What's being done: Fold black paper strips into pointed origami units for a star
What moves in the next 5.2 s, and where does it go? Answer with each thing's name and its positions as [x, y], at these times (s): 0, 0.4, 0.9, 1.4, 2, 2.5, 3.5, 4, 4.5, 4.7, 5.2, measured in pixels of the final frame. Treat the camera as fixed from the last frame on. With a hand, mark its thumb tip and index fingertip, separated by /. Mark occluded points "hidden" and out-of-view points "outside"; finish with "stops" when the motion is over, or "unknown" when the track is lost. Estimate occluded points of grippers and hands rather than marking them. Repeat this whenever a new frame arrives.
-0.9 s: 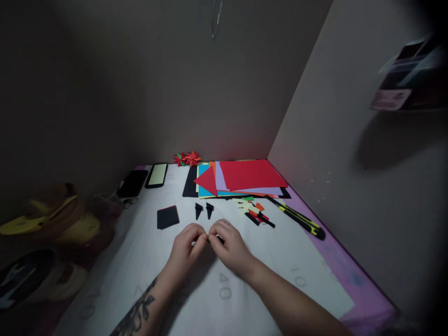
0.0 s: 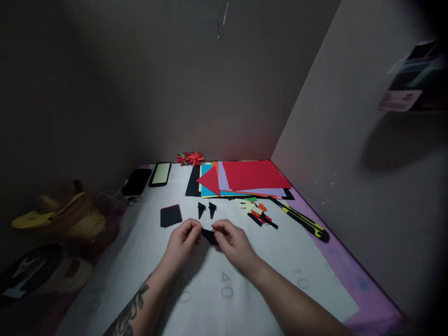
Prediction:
black origami paper piece: [210, 237] [213, 245] [216, 232] [214, 231] [217, 232] stops
left hand: [200, 226]/[201, 233] [210, 238]/[209, 239] [212, 240]/[210, 239] [217, 238]/[218, 234] [209, 251]/[220, 239] [214, 256]/[224, 246] [215, 255]/[226, 240] [215, 255]/[224, 247] [216, 257]/[226, 242] stops
right hand: [217, 233]/[211, 229] [215, 237]/[207, 237] [219, 225]/[220, 218] [224, 234]/[216, 236] [225, 236]/[221, 240] [225, 229]/[223, 234] stops

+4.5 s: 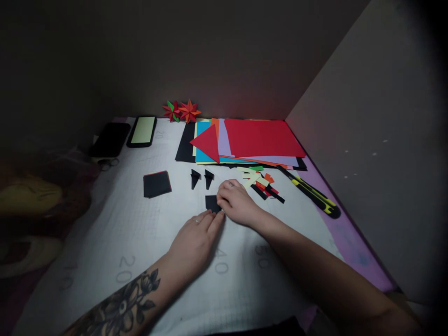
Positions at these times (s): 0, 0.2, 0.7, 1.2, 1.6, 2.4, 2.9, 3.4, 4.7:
left hand: [209, 233]/[221, 216] [210, 233]/[221, 216] [211, 233]/[221, 217] [212, 233]/[220, 218] [211, 233]/[220, 220] [212, 232]/[218, 220] [209, 229]/[214, 226] [201, 210]/[213, 203] [207, 206]/[207, 210]
right hand: [220, 199]/[219, 205] [220, 200]/[219, 205] [220, 201]/[218, 204] [219, 201]/[217, 204] [221, 194]/[221, 191] [230, 216]/[215, 216] [231, 219]/[216, 222] [235, 216]/[218, 219] [228, 219]/[212, 224]

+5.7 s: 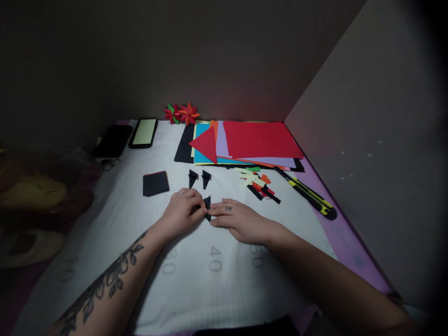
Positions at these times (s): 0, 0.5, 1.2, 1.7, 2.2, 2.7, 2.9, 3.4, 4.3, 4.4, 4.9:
left hand: [205, 209]/[204, 211] [206, 206]/[204, 210] [204, 207]/[204, 209] [203, 207]/[203, 210] [200, 205]/[199, 206] [193, 200]/[194, 199] [194, 201]/[195, 197] [193, 202]/[193, 196] [193, 204]/[196, 205] [194, 205]/[195, 206] [200, 205]/[197, 208]
right hand: [224, 222]/[211, 227] [223, 222]/[209, 225] [223, 223]/[211, 228] [224, 224]/[206, 224] [224, 225]/[209, 227] [221, 230]/[207, 229] [216, 232]/[206, 230] [211, 237]/[208, 234] [206, 236]/[195, 213] [211, 223]/[203, 202] [219, 205]/[219, 196]

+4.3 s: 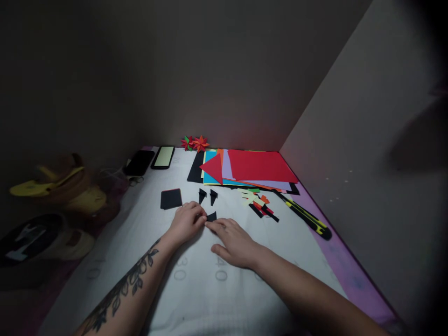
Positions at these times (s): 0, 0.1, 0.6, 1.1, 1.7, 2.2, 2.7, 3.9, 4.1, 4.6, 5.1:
left hand: [203, 216]/[205, 219] [204, 218]/[205, 219] [210, 216]/[207, 219] [211, 223]/[214, 225] [208, 227]/[214, 232] [210, 221]/[213, 217] [215, 222]/[218, 221] [218, 222]/[216, 215] [219, 220]/[214, 215] [214, 218]/[208, 213] [217, 219]/[210, 212]
right hand: [214, 246]/[205, 224] [218, 234]/[213, 215] [226, 217]/[226, 210] [225, 224]/[224, 219] [225, 227]/[226, 227] [228, 225]/[226, 229] [225, 223]/[229, 223] [224, 219]/[226, 219] [223, 221]/[227, 220] [225, 220]/[226, 218] [225, 222]/[226, 227]

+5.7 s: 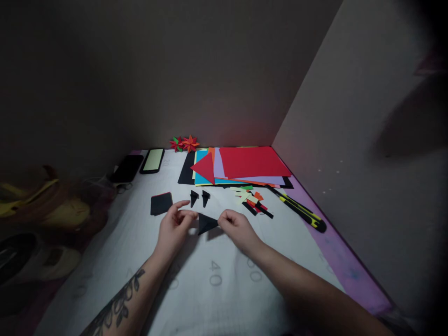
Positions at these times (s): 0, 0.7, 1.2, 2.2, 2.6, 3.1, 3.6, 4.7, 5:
black origami paper piece: [206, 223] [206, 223] [207, 223] [213, 227] [212, 230] [209, 232] [208, 234] [205, 227] [204, 229]
left hand: [194, 214]/[190, 203] [212, 227]/[214, 232] [212, 228]/[214, 232] [205, 234]/[214, 230] [203, 234]/[212, 229] [202, 236]/[210, 239] [204, 238]/[211, 242] [208, 229]/[204, 221] [209, 227]/[204, 220]
right hand: [220, 221]/[223, 228] [218, 226]/[213, 221] [219, 225]/[213, 221] [219, 226]/[216, 224] [217, 232]/[217, 228] [215, 229]/[216, 227] [215, 231]/[218, 237] [216, 229]/[211, 228] [218, 230]/[213, 231]

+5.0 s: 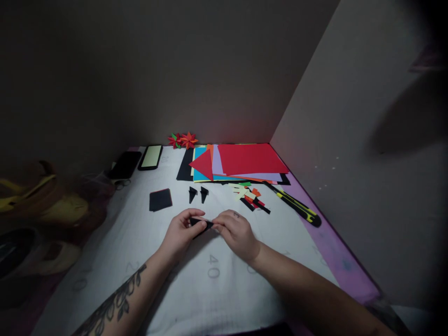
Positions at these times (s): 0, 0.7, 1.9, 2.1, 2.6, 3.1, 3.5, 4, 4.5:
black origami paper piece: [202, 223] [193, 224] [203, 222] [201, 223] [209, 234] [208, 223] [210, 219] [210, 217] [212, 213]
left hand: [207, 221]/[203, 215] [206, 223]/[197, 214] [197, 212]/[201, 206] [204, 223]/[196, 204] [208, 234]/[204, 222] [199, 223]/[204, 221] [203, 228]/[205, 224] [202, 228]/[205, 226] [206, 221]/[195, 222]
right hand: [216, 224]/[211, 225] [212, 225]/[213, 231] [220, 228]/[211, 228] [215, 230]/[210, 224] [213, 220]/[215, 218] [217, 224]/[208, 225] [217, 222]/[212, 221] [215, 223]/[214, 222] [215, 216]/[221, 218]

